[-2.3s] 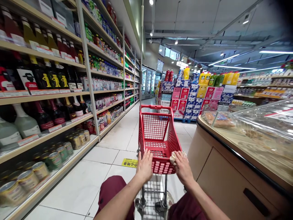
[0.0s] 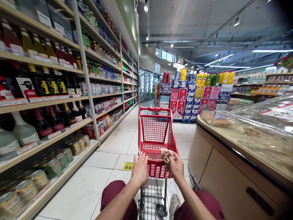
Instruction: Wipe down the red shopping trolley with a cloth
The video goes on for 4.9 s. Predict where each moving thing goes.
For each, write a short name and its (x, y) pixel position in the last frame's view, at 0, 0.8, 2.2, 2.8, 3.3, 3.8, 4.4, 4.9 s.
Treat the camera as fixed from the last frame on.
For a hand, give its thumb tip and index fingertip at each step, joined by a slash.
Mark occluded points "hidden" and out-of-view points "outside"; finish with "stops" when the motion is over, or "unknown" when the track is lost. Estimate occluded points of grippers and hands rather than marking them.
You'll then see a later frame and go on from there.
red shopping trolley: (157, 148) (160, 148) (161, 148) (160, 140) (161, 135) (153, 135) (147, 134) (146, 136)
crumpled off-white cloth: (166, 156) (165, 158) (179, 157) (173, 151) (174, 148) (180, 144) (173, 138) (162, 136)
left hand: (148, 172)/(148, 156) (155, 174)/(153, 157) (154, 170)/(153, 155) (162, 165)/(163, 156) (168, 150)/(163, 147) (164, 145)/(162, 140) (153, 141)/(154, 139) (152, 141)/(154, 138)
right hand: (172, 157)/(170, 152) (172, 164)/(166, 156) (178, 165)/(174, 155) (177, 161)/(172, 152) (179, 156)/(174, 148) (185, 152)/(180, 145) (175, 146)/(171, 138) (169, 144)/(165, 136)

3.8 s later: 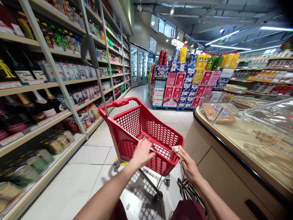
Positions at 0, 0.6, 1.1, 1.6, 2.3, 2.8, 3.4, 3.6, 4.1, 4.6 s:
red shopping trolley: (143, 141) (136, 141) (133, 144) (135, 141) (137, 144) (136, 142) (138, 143) (137, 142) (139, 143) (137, 146)
crumpled off-white cloth: (176, 150) (168, 144) (155, 142) (177, 143) (169, 142) (150, 141) (173, 142) (159, 141) (169, 141) (134, 140)
left hand: (157, 155)/(154, 147) (143, 150)/(144, 146) (142, 150)/(145, 145) (141, 155)/(143, 141) (135, 154)/(135, 140) (135, 157)/(136, 143) (136, 158)/(137, 143) (136, 158)/(138, 143) (137, 159)/(138, 143) (97, 151)/(95, 136)
right hand: (182, 160)/(176, 151) (170, 154)/(166, 144) (163, 151)/(158, 142) (170, 150)/(167, 141) (164, 149)/(161, 140) (158, 149)/(153, 139) (169, 148)/(165, 139) (166, 149)/(161, 140) (164, 148)/(160, 138) (139, 148)/(132, 138)

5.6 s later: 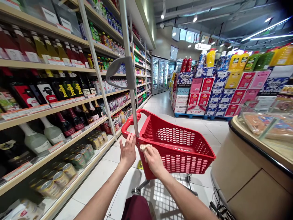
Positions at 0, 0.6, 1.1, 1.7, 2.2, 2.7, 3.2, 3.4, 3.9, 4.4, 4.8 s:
red shopping trolley: (168, 149) (168, 144) (168, 145) (165, 143) stops
crumpled off-white cloth: (144, 148) (168, 144) (182, 163) (200, 154) (207, 169) (214, 154) (203, 151) (191, 149) (195, 151) (189, 150) (192, 149)
left hand: (132, 149)/(136, 135) (150, 152)/(153, 138) (160, 153)/(162, 142) (163, 154)/(164, 142) (162, 156)/(166, 143) (165, 156)/(166, 144) (166, 158)/(166, 144) stops
right hand: (146, 154)/(143, 150) (169, 157)/(167, 151) (184, 164)/(180, 158) (203, 166)/(198, 159) (213, 171)/(209, 163) (216, 164)/(213, 155) (202, 157)/(197, 147) (192, 158)/(189, 146) (202, 161)/(195, 148) (198, 160)/(191, 148) (197, 158)/(190, 147)

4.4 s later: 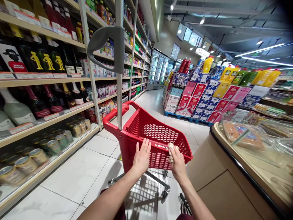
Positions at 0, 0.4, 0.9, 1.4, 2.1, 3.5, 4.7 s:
red shopping trolley: (149, 141) (150, 141) (148, 142) (149, 143) hidden (150, 143) (146, 147)
crumpled off-white cloth: (172, 150) (174, 149) (184, 153) (164, 150) (164, 148) (159, 146) (140, 145)
right hand: (178, 160)/(173, 148) (177, 158)/(173, 147) (180, 160)/(179, 147) (173, 159)/(170, 146) (171, 159)/(168, 146) (161, 154)/(158, 143) (142, 153)/(139, 142)

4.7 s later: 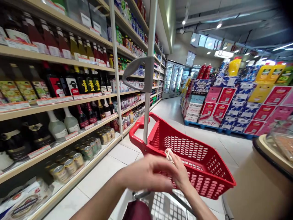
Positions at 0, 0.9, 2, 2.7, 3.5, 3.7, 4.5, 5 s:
red shopping trolley: (176, 158) (179, 160) (183, 160) (182, 160) (177, 153) (176, 152) (175, 151) (172, 152)
crumpled off-white cloth: (169, 155) (143, 137) (149, 153) (164, 160) (192, 174) (200, 167) (225, 184) (203, 159)
left hand: (150, 152)/(154, 147) (138, 149)/(147, 140) (138, 147)/(147, 139) (141, 145)/(147, 139) (174, 160)/(177, 152) (179, 163)/(181, 154) (182, 164)/(185, 154) (180, 167)/(183, 155)
right hand: (172, 165)/(169, 152) (148, 139)/(140, 133) (150, 164)/(147, 158) (165, 167)/(161, 163) (195, 178)/(189, 169) (201, 178)/(194, 169) (234, 192)/(224, 179) (213, 174)/(204, 161)

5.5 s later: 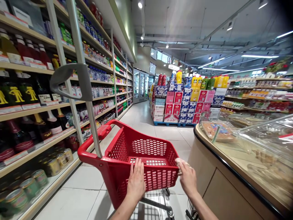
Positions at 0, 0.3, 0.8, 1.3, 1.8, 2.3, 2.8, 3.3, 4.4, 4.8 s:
crumpled off-white cloth: (179, 163) (180, 163) (165, 162) (174, 161) (176, 163) (161, 162) (171, 163) (171, 164) (178, 178) (169, 182)
left hand: (142, 178)/(143, 162) (143, 178)/(143, 162) (143, 178)/(142, 162) (141, 178)/(143, 162) (143, 178)/(143, 162) (142, 180)/(143, 163) (142, 180)/(144, 164) (143, 181)/(145, 164) (146, 183)/(149, 166) (145, 184)/(149, 166)
right hand: (182, 173)/(174, 161) (180, 172)/(173, 160) (174, 172)/(166, 161) (176, 172)/(169, 160) (175, 173)/(169, 160) (171, 175)/(163, 162) (172, 174)/(165, 161) (172, 176)/(167, 161) (183, 191)/(175, 178) (174, 188)/(165, 177)

